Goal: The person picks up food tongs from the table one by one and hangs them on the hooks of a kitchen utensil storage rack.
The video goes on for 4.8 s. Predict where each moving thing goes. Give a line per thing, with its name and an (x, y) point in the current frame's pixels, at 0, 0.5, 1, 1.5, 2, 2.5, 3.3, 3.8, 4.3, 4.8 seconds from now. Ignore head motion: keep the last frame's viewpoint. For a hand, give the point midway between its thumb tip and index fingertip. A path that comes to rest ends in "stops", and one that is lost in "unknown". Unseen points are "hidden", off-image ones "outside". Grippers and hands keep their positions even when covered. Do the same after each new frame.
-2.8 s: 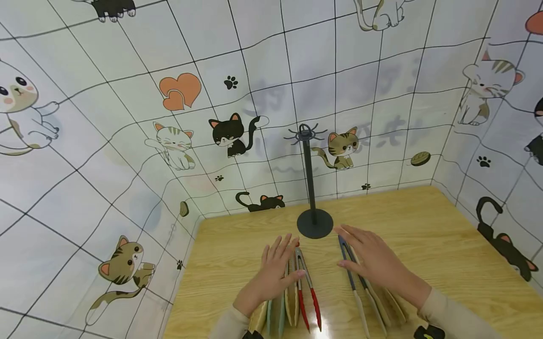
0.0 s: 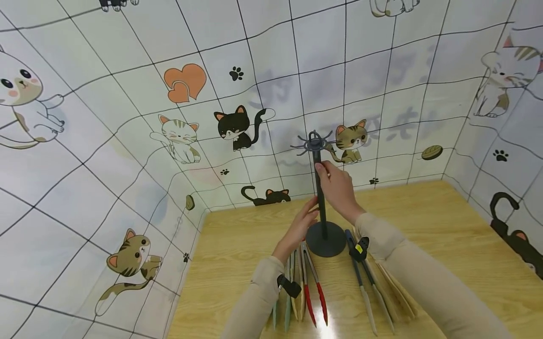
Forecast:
black utensil rack with hooks: (321, 196) (324, 203) (325, 208) (328, 214) stops
beige silicone-tipped tongs: (275, 286) (275, 286) (275, 286) (275, 286) (275, 286) (275, 286) (275, 286) (275, 286) (275, 286) (264, 296)
left hand: (320, 203) (322, 211) (324, 218) (327, 223) (326, 224) (324, 223) (285, 231) (272, 263) (271, 271) (272, 272)
right hand: (320, 167) (322, 175) (324, 180) (326, 189) (326, 189) (325, 187) (345, 166) (333, 173) (322, 183) (322, 182)

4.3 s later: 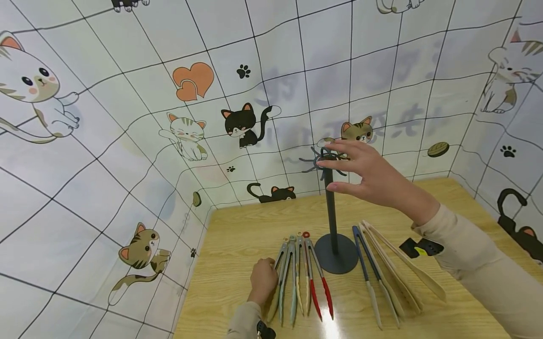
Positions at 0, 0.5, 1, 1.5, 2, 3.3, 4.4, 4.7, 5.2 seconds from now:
beige silicone-tipped tongs: (277, 280) (276, 278) (274, 276) (270, 266) (273, 251) (291, 210) (304, 204) (307, 204) (310, 203)
left hand: (277, 267) (278, 268) (274, 267) (271, 262) (276, 247) (293, 203) (305, 198) (307, 198) (311, 199)

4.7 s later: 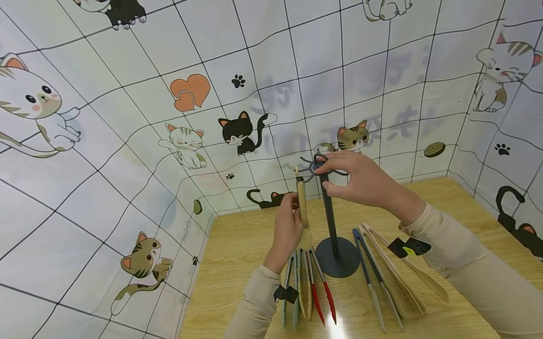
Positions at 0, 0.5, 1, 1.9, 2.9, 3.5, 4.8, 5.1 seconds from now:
left hand: (303, 202) (307, 203) (309, 204) (313, 205) (302, 212) (291, 244) (291, 269) (290, 268)

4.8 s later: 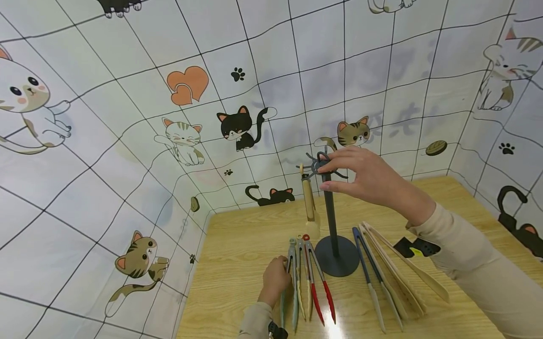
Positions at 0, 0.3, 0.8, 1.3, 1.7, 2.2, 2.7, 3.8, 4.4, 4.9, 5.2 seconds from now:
mint green silicone-tipped tongs: (291, 283) (291, 283) (288, 281) (286, 270) (286, 262) (289, 247) (288, 235) (292, 216) (299, 211) (305, 208) (309, 208)
left hand: (290, 268) (289, 267) (286, 266) (284, 255) (286, 246) (288, 235) (286, 224) (289, 206) (296, 204) (302, 201) (306, 202)
right hand: (326, 181) (326, 181) (327, 178) (329, 177) stops

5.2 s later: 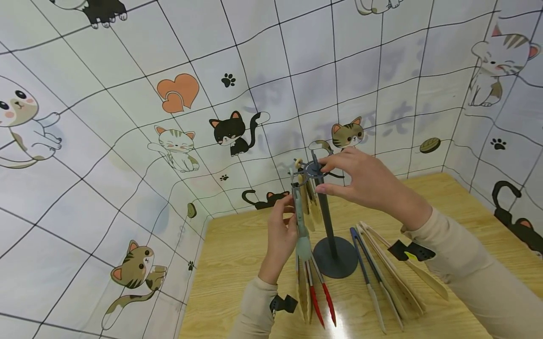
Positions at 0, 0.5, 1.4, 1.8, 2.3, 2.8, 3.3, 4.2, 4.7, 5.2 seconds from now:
left hand: (300, 205) (303, 205) (306, 207) (307, 207) (309, 208) (308, 209) (306, 209) (296, 234) (300, 257) (300, 262)

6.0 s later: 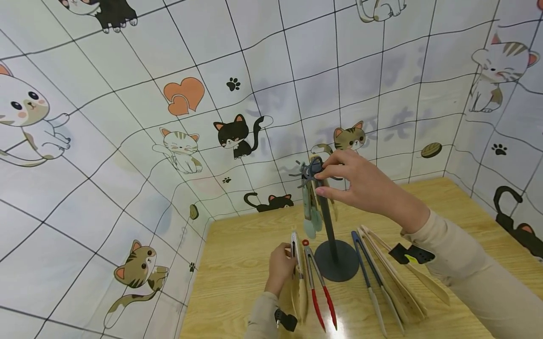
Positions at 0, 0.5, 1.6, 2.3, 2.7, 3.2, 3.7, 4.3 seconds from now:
beige silicone-tipped tongs: (298, 272) (295, 250) (288, 218) (294, 210) (297, 208) (300, 209) (304, 209) (306, 209)
left hand: (296, 253) (294, 234) (286, 208) (292, 200) (294, 198) (298, 199) (302, 200) (305, 203)

